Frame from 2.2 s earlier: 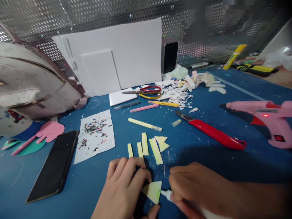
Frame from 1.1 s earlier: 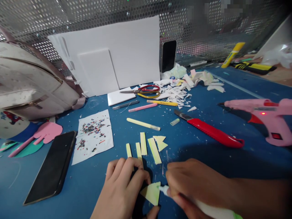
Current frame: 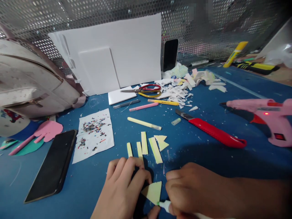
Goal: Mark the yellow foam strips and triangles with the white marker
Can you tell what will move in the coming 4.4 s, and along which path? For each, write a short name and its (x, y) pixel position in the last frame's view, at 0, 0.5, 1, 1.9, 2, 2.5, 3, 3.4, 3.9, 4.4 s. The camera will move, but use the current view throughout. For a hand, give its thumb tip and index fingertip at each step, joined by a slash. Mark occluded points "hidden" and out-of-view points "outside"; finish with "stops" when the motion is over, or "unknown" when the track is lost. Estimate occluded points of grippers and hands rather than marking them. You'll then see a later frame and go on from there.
white marker with green tip: (196, 215) (202, 212) (204, 208) (214, 191) (218, 195) (204, 201) (167, 205) (168, 208) (211, 199) (217, 200)
yellow foam triangle: (154, 192) (154, 192) (153, 192) (159, 195) (159, 194) (158, 193) (157, 193) (157, 194) (157, 194) (128, 144)
left hand: (150, 194)/(150, 183) (151, 194)/(150, 184) (151, 194)/(149, 183) (150, 193)/(157, 184) (150, 195)/(159, 183) (153, 199)/(151, 180) (162, 204)/(149, 182) (161, 203)/(148, 184) (159, 204)/(148, 182) (122, 147)/(124, 138)
right hand: (175, 212)/(178, 211) (177, 202)/(179, 207) (179, 198)/(185, 207) (183, 179)/(192, 190) (185, 182)/(194, 193) (180, 191)/(181, 201) (184, 213)/(178, 217) (182, 215)/(180, 218) (178, 189)/(192, 201) (189, 193)/(195, 202)

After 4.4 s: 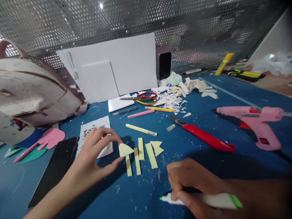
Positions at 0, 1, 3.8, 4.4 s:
white marker with green tip: (203, 200) (218, 217) (167, 212) (158, 120)
yellow foam triangle: (125, 150) hidden (129, 140) (129, 142)
left hand: (120, 153)/(122, 144) (174, 129)/(169, 125) unknown
right hand: (179, 195)/(185, 203) (189, 206)/(200, 218) outside/(156, 210) (159, 125)/(167, 127)

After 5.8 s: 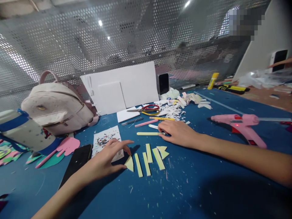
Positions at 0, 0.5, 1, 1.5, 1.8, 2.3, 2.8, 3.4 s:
yellow foam strip: (149, 153) (149, 153) (149, 153) (149, 153) (149, 156) (151, 159) hidden hidden
left hand: (125, 164)/(134, 143) (138, 176)/(137, 140) (145, 175)/(145, 139) (153, 170)/(150, 131) (150, 166)/(151, 131) (157, 171)/(155, 132) (164, 169)/(161, 133) (165, 159)/(168, 129)

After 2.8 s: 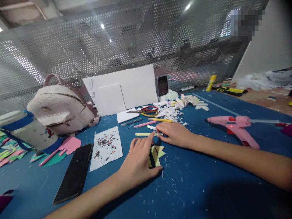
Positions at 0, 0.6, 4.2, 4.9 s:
left hand: (160, 168)/(158, 133) (162, 159)/(165, 129) (146, 204)/(136, 161) (136, 176)/(126, 144)
right hand: (159, 134)/(160, 135) (157, 136)/(158, 133) (158, 134)/(160, 135) (158, 174)/(147, 144)

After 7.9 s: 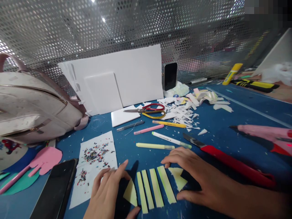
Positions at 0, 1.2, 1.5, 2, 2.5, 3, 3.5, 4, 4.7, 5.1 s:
left hand: (124, 195)/(127, 164) (141, 198)/(132, 161) (137, 198)/(131, 162) (136, 198)/(128, 159) (139, 202)/(131, 161) (136, 198)/(132, 161) (135, 199)/(134, 163) (136, 202)/(136, 164) (142, 207)/(134, 166) outside
right hand: (177, 199)/(162, 166) (176, 209)/(159, 168) (175, 207)/(158, 168) (176, 204)/(158, 164) (175, 206)/(157, 167) (176, 206)/(157, 168) (177, 207)/(158, 167) (177, 207)/(158, 168) (178, 212)/(159, 168) (199, 156)/(208, 180)

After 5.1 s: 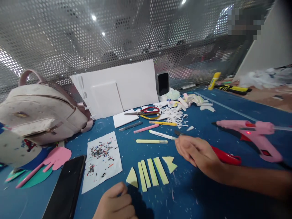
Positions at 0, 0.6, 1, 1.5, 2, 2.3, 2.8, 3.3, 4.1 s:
notched yellow foam fish tail: (170, 164) (170, 164) (170, 164) (170, 164) (170, 164) (170, 164) (170, 164) (170, 164) (176, 182)
pale yellow marker: (151, 141) (145, 141) (147, 145) (148, 131) (149, 130) (147, 131) (151, 121) (184, 153) (203, 167)
left hand: (129, 202)/outside outside outside outside outside outside outside outside outside/(185, 202)
right hand: (181, 141)/(188, 158) (144, 144)/(142, 138) (146, 149)/(143, 143) (144, 139)/(142, 135) (146, 140)/(143, 136) (144, 138)/(140, 135) (149, 129)/(147, 128) (177, 156)/(174, 158) (186, 168)/(185, 171)

